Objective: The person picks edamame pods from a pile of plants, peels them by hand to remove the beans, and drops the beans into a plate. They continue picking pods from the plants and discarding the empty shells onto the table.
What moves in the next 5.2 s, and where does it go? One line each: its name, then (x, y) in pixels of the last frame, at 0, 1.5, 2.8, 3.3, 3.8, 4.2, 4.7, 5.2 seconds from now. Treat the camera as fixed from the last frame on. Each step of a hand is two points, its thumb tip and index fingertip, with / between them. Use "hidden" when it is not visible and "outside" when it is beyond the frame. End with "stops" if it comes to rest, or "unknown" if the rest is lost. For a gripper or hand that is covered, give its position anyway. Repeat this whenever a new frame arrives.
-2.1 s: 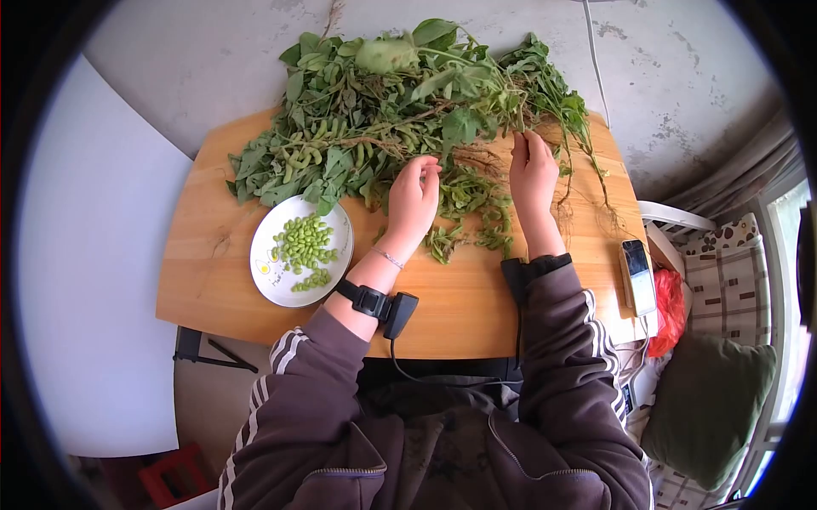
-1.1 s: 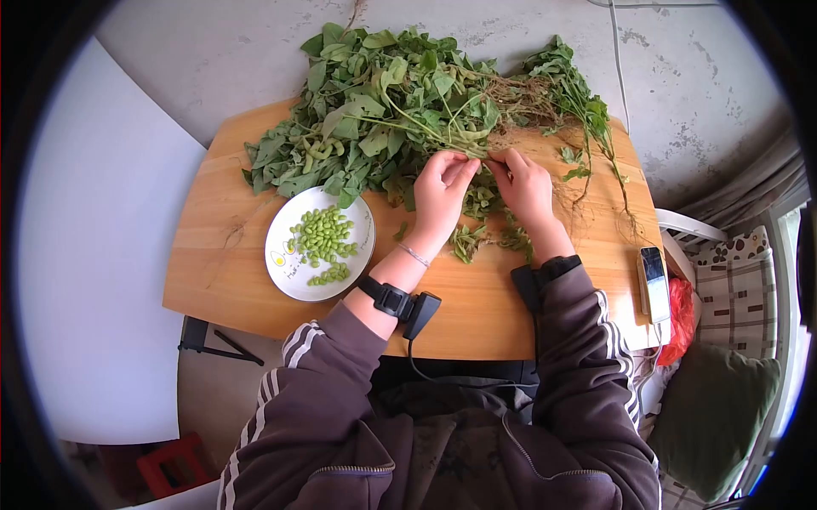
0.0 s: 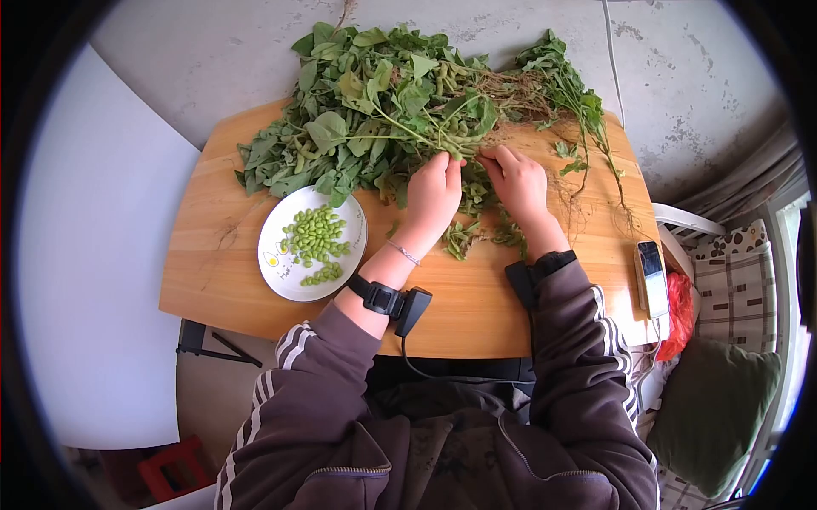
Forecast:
leafy edamame plant: (416, 127) (445, 101) (424, 142) (422, 145) stops
left hand: (459, 156)/(461, 162) (433, 149)/(438, 149) (447, 159)/(446, 143) (463, 159)/(440, 145) (430, 157)/(431, 145) (440, 148)/(437, 145) (430, 147)/(444, 160) (432, 147)/(441, 159)
right hand: (483, 158)/(489, 155) (506, 146)/(513, 146) (491, 157)/(495, 153) (489, 157)/(493, 153) (491, 154)/(497, 152) (492, 155)/(495, 152) stops

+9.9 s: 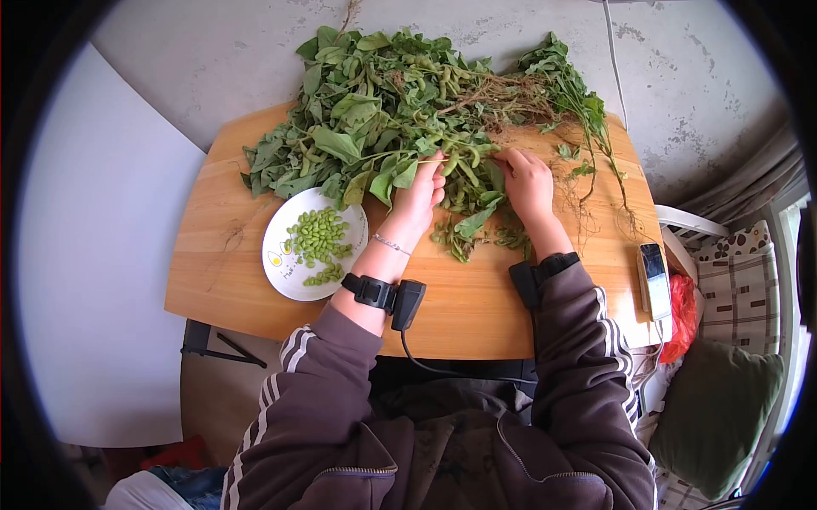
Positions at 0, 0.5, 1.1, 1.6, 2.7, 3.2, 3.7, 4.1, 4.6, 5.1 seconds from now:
handful of green edamame pods: hidden (438, 179) (437, 183) (442, 183) (442, 204) (444, 182) (437, 192) (439, 181) (442, 177) (443, 187)
left hand: (437, 153)/(441, 159) (435, 148)/(435, 166) (437, 164)/(449, 158) (452, 169)/(459, 152) (423, 163)/(434, 170) (446, 167)/(448, 158) (445, 160)/(454, 165) (438, 161)/(440, 161) (446, 155)/(464, 155) (445, 160)/(452, 166)

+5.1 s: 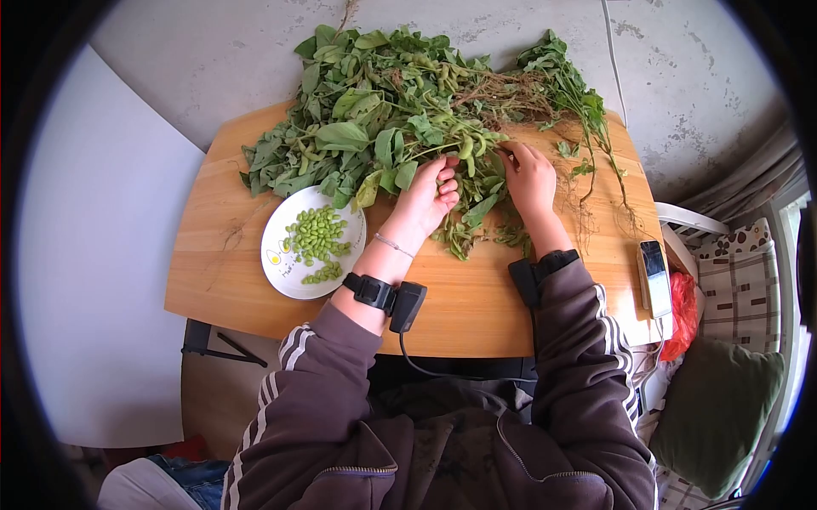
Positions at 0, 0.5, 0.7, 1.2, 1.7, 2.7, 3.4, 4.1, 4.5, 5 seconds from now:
left hand: (444, 158)/(451, 164) (448, 155)/(461, 163) (453, 147)/(463, 165) (451, 150)/(478, 156) (452, 154)/(469, 163) (455, 152)/(463, 154) (453, 156)/(461, 166) (452, 154)/(452, 169) (451, 154)/(459, 167) (456, 156)/(471, 167)

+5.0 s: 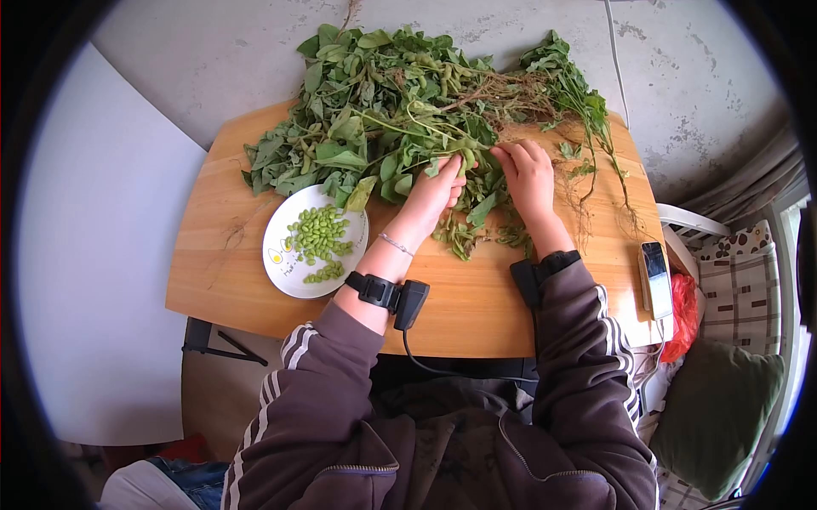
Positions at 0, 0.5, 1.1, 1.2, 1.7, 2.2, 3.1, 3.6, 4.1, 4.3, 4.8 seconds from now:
leafy edamame plant: (417, 133) (417, 134) (416, 132) (414, 135) (408, 149) (408, 156) (405, 158) (405, 151) (415, 139) (417, 133) (411, 134)
left hand: (459, 156)/(473, 167) (457, 157)/(465, 166) (460, 150)/(463, 171) (462, 152)/(467, 172) (458, 162)/(463, 173) (465, 158)/(460, 184) (458, 158)/(473, 161) (458, 153)/(478, 173) (464, 152)/(487, 175) (454, 146)/(486, 174) (470, 162)/(469, 161)

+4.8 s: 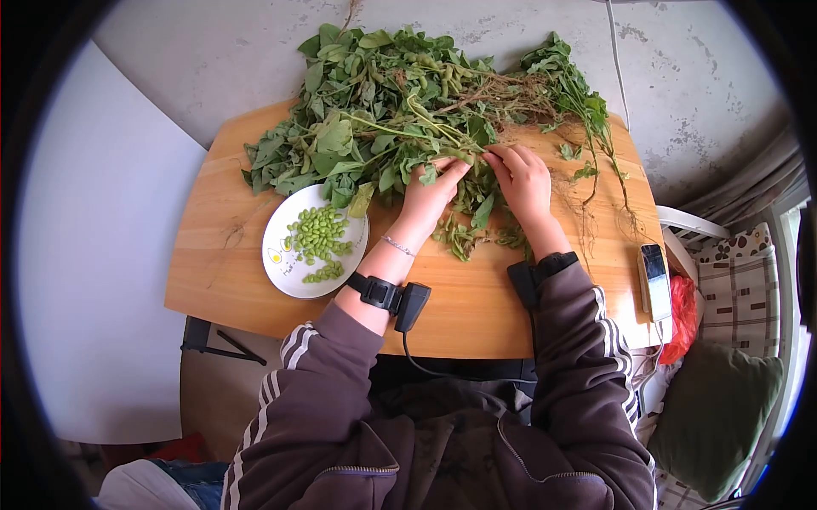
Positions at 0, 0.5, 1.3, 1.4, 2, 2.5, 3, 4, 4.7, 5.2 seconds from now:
left hand: (470, 164)/(469, 163) (464, 164)/(471, 167) (462, 162)/(476, 166) (464, 163)/(477, 167) (450, 151)/(458, 162) (450, 158)/(463, 166) (450, 153)/(466, 162) (449, 152)/(456, 166) (456, 156)/(468, 162) (455, 163)/(470, 173)

